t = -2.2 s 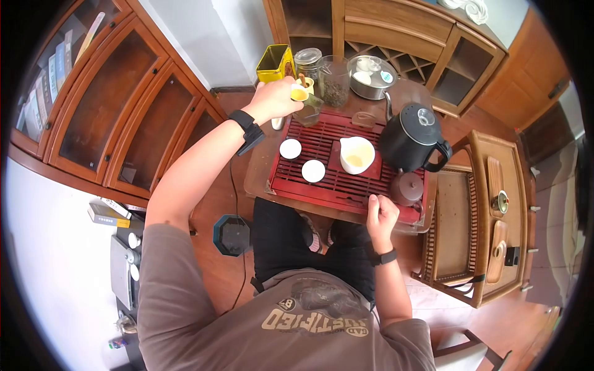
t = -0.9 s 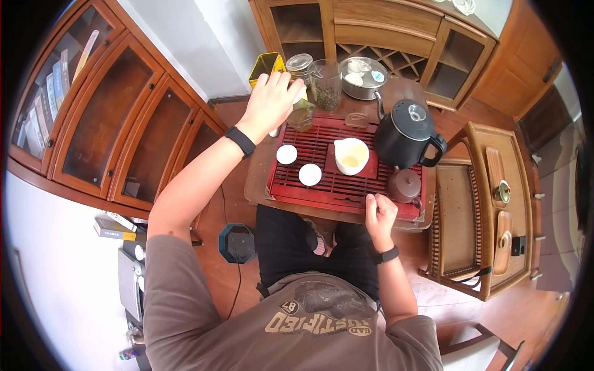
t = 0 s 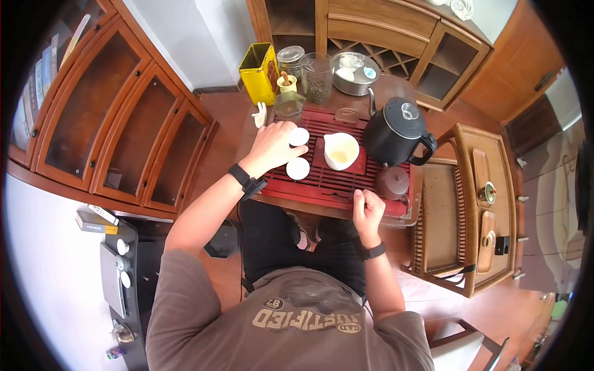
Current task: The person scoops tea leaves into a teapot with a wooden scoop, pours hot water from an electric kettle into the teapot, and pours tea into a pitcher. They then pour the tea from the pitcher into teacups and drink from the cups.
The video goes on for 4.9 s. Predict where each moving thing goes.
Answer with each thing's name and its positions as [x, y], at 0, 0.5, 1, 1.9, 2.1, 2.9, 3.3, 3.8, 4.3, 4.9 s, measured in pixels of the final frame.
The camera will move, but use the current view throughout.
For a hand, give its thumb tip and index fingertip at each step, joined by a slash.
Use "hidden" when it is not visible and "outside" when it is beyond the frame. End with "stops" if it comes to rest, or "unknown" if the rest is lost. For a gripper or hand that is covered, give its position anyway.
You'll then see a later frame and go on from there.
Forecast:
small white teacup: [299, 137] [296, 138] [296, 138] [291, 138] [286, 136] [276, 132] stops
left hand: [303, 149]/[294, 132] [290, 150]/[289, 123] [279, 159]/[271, 139] [274, 165]/[266, 143] [275, 164]/[268, 141] [268, 142]/[267, 127] [271, 138]/[276, 128] [270, 138]/[272, 122] [267, 142]/[269, 125] [259, 152]/[259, 135]
right hand: [356, 189]/[363, 206] [357, 189]/[363, 205] [347, 189]/[355, 204] [275, 151]/[301, 128] [273, 148]/[295, 127] [275, 147]/[292, 125] [273, 149]/[275, 133] [278, 144]/[285, 128] [280, 144]/[288, 126] [281, 155]/[295, 133]

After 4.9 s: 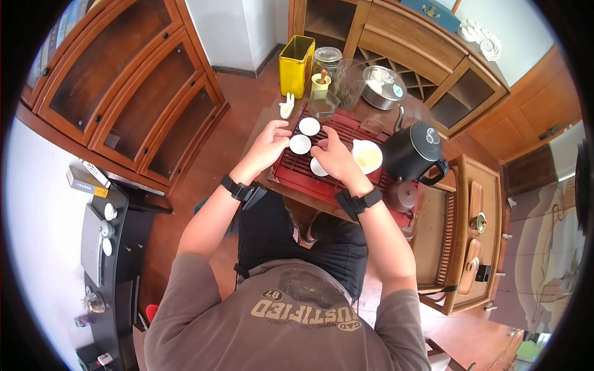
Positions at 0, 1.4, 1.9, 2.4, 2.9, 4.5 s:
brown clay teapot: [403, 197] [403, 197] [403, 197] [405, 200] [407, 192] [394, 160]
brown clay teapot lid: [407, 195] [407, 195] [407, 195] [408, 199] [411, 189] [392, 157]
left hand: [287, 142]/[288, 125] [285, 152]/[279, 142] [277, 143]/[274, 143] [281, 145]/[278, 145] stops
right hand: [311, 149]/[324, 132] [358, 190]/[374, 168] [408, 221]/[409, 215] [413, 213]/[406, 221] [424, 204]/[416, 218] [408, 160]/[413, 176]

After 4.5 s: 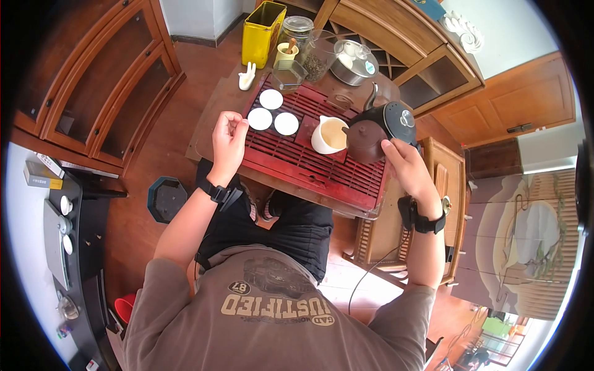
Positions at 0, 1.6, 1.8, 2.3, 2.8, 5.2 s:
brown clay teapot: [367, 142] [385, 124] [387, 121] [386, 120] [387, 113] [393, 107]
brown clay teapot lid: [365, 138] [377, 121] [378, 119] [375, 120] [374, 116] [380, 114]
right hand: [383, 143]/[386, 160] [398, 131]/[404, 134] [400, 130]/[406, 132] [395, 134]/[405, 134] [395, 134]/[407, 134] [403, 138]/[415, 136]

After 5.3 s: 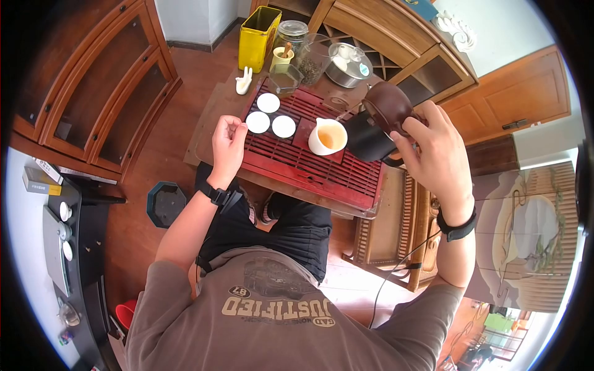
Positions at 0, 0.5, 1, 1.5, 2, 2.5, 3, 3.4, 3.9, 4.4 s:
brown clay teapot: [388, 107] [392, 105] [390, 109] [387, 109] [357, 121] [367, 120] [370, 127] [373, 133] [371, 160] [352, 167]
brown clay teapot lid: [375, 114] [379, 113] [375, 117] [374, 118] [333, 133] [334, 134] [336, 133] [338, 126] [344, 122] [345, 124]
right hand: [399, 136]/[410, 134] [404, 136]/[417, 136] [402, 140]/[414, 140] [401, 140]/[410, 138] [360, 144]/[369, 144] [369, 143]/[379, 145] [375, 146]/[383, 148] [379, 148]/[385, 150] [383, 175]/[380, 182] [362, 182]/[353, 190]

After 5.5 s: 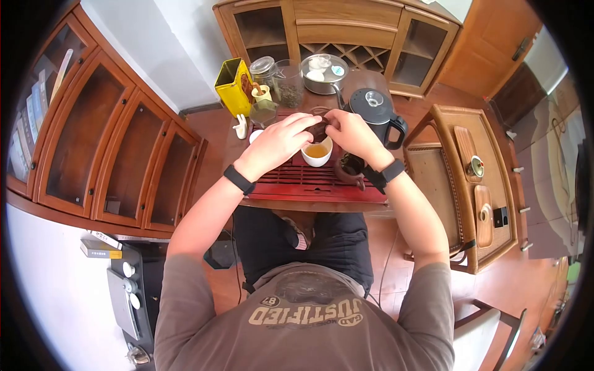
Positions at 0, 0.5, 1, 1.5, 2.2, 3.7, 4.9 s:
brown clay teapot lid: [317, 129] [317, 125] [315, 122] [314, 117] [317, 123] [328, 155] [350, 162]
left hand: [307, 144]/[305, 140] [304, 135]/[307, 120] [302, 130]/[305, 115] [300, 119]/[302, 108] [302, 120]/[309, 113] [310, 163]/[312, 143] [339, 159]/[347, 146]
right hand: [329, 128]/[327, 119] [329, 133]/[331, 120] [329, 127]/[329, 115] [328, 119]/[329, 109] [327, 127]/[327, 124] [329, 176]/[334, 142] [352, 144]/[348, 148]

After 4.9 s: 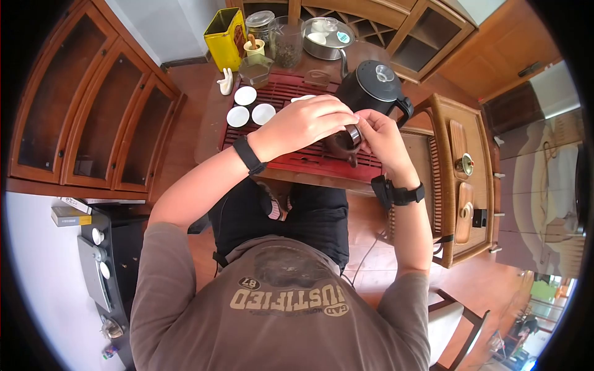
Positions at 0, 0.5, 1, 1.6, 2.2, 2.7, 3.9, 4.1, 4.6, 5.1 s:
white ceramic tea pitcher: [303, 100] [303, 100] [303, 100] [278, 109] [256, 82] [248, 88] [212, 109] [208, 108] [193, 95] [200, 114]
left hand: [340, 131]/[353, 119] [317, 141]/[323, 132] [245, 136]/[244, 133] [213, 132]/[206, 127] [204, 124]/[195, 120] [218, 122]/[209, 117] [222, 125]/[216, 123] stops
right hand: [355, 117]/[349, 121] [346, 134]/[350, 132] [344, 145]/[349, 131] [297, 129]/[316, 88] [296, 84]/[324, 59] [288, 103]/[319, 53] [282, 115]/[251, 69] [281, 112]/[248, 68] [279, 97]/[240, 50] [279, 116]/[236, 78]

